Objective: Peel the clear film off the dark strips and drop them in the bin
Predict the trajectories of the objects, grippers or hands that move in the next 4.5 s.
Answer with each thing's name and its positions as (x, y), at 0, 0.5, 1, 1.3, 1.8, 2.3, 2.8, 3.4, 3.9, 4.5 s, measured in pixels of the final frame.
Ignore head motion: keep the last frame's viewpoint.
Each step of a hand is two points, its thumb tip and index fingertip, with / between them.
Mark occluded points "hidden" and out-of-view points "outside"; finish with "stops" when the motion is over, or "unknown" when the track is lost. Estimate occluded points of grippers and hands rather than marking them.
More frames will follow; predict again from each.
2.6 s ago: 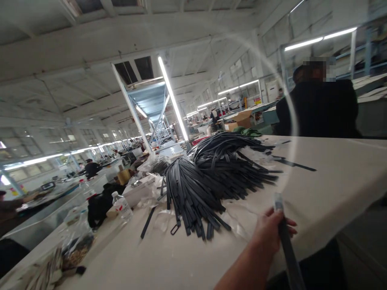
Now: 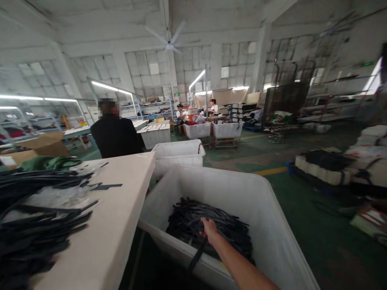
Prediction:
dark strip: (198, 253) (256, 288) outside outside outside outside outside outside outside outside
right hand: (198, 215)/(198, 221) (257, 228)/(254, 242) outside outside outside outside outside outside outside outside

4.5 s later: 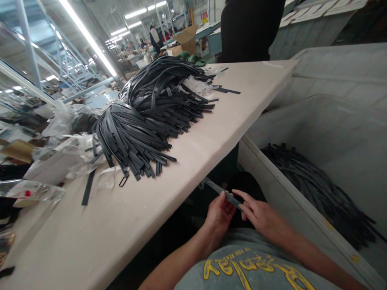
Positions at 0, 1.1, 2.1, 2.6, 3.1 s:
dark strip: (235, 201) (248, 204) (239, 205) (254, 203) (271, 247)
clear film sleeve: (218, 190) (234, 199) (234, 200) (249, 201) (254, 191)
left hand: (222, 192)/(226, 194) (219, 190)/(222, 192) (226, 192)/(230, 193) (237, 190)/(248, 196) (256, 184)/(258, 184)
right hand: (241, 204)/(233, 193) (254, 203)/(245, 186) (248, 212)/(237, 212) (264, 206)/(256, 209) (354, 177)/(327, 191)

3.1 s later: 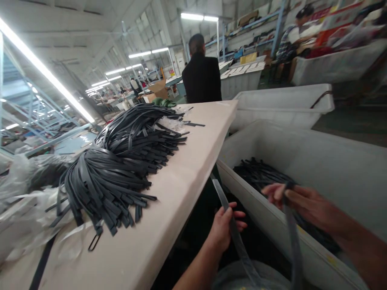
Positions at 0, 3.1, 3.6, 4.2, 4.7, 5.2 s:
clear film sleeve: (68, 248) (43, 249) (43, 212) (242, 262) (220, 223) (207, 215)
left hand: (230, 205)/(234, 204) (78, 249)/(72, 244) (97, 202)/(106, 193) (234, 248)/(242, 243) (209, 220)/(214, 212) (214, 232)/(218, 230)

